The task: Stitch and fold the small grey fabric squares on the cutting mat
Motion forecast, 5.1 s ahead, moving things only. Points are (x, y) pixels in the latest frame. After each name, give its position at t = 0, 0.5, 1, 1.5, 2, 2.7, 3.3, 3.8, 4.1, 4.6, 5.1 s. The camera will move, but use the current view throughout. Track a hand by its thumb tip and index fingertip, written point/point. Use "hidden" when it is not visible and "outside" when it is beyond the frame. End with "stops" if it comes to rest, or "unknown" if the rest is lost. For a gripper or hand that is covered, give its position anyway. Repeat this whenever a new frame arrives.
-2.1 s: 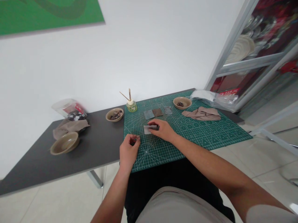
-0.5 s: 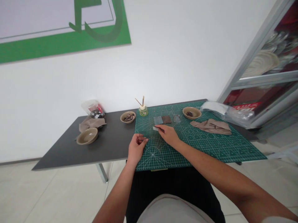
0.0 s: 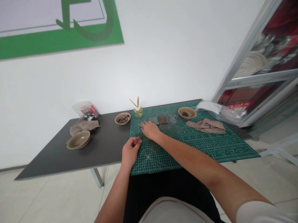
pair of wooden reed sticks: (138, 102) (138, 102) (136, 101) (137, 102) (137, 98) (153, 130) (153, 132) (152, 133) (152, 133) (156, 120) (143, 98)
right hand: (142, 128)/(141, 125) (138, 113)/(141, 105) (132, 101)/(134, 101) (134, 100)/(136, 102) (135, 93)/(137, 96) (159, 119)/(160, 123) (157, 123)/(158, 126) (156, 124)/(157, 126) (156, 124)/(158, 126) (162, 112)/(163, 115) (143, 94)/(145, 96)

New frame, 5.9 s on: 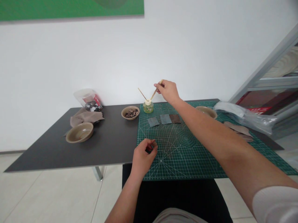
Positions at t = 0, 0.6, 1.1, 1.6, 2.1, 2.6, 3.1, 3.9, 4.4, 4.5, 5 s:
pair of wooden reed sticks: (156, 90) (153, 87) (155, 85) (158, 85) (156, 85) (156, 85) (152, 87) (152, 93) stops
small dark brown piece: (154, 144) (154, 143) (155, 143) (154, 143) (154, 143) (155, 143) (155, 143) (152, 142) (155, 145) (156, 145) (185, 140)
left hand: (156, 147)/(156, 144) (156, 147)/(156, 144) (156, 147)/(157, 144) (156, 146)/(156, 143) (156, 146)/(157, 144) (156, 147)/(157, 144) (156, 147)/(157, 144) (155, 143)/(152, 139) (156, 148)/(156, 143) (157, 148)/(157, 144) (160, 146)/(157, 140)
right hand: (154, 83)/(156, 88) (150, 79)/(152, 84) (148, 89)/(149, 94) (151, 91)/(151, 94) (150, 90)/(150, 94) (150, 90)/(150, 93) (147, 96)/(148, 99) (157, 97)/(158, 96) (156, 148)/(158, 145) (157, 148)/(159, 145) (185, 145)/(184, 140)

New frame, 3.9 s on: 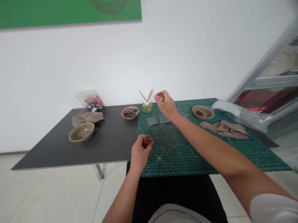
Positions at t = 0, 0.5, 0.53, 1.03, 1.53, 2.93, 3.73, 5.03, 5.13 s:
small dark brown piece: (151, 140) (153, 143) (154, 143) (182, 138) (224, 119) hidden hidden hidden hidden
small dark brown piece: hidden hidden hidden hidden hidden hidden hidden (141, 119) (150, 127)
left hand: (153, 142)/(151, 138) (154, 146)/(155, 142) (155, 146)/(155, 142) (158, 144)/(155, 139) (159, 144)/(155, 139) (156, 143)/(157, 142) (154, 145)/(156, 144) (150, 142)/(150, 136) (149, 142)/(147, 134)
right hand: (155, 98)/(156, 96) (155, 146)/(157, 143) (155, 146)/(158, 143) (182, 143)/(181, 138) (222, 121)/(222, 118) (169, 115)/(168, 112) (127, 116)/(129, 115) (140, 122)/(139, 120) (149, 130)/(149, 127)

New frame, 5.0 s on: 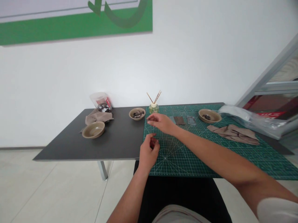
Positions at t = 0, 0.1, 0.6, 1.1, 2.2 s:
small dark brown piece: (149, 120) (158, 128) (179, 139) (173, 137) (169, 136)
worn grey square sheet: (191, 120) (191, 120) (191, 120) (190, 120) (195, 130)
left hand: (157, 142)/(157, 136) (156, 142)/(154, 134) (178, 144)/(180, 144) (175, 139)/(174, 138) (174, 138)/(169, 133)
right hand: (148, 123)/(147, 121) (157, 131)/(156, 127) (179, 141)/(178, 141) (187, 123)/(187, 118) (199, 130)/(197, 122)

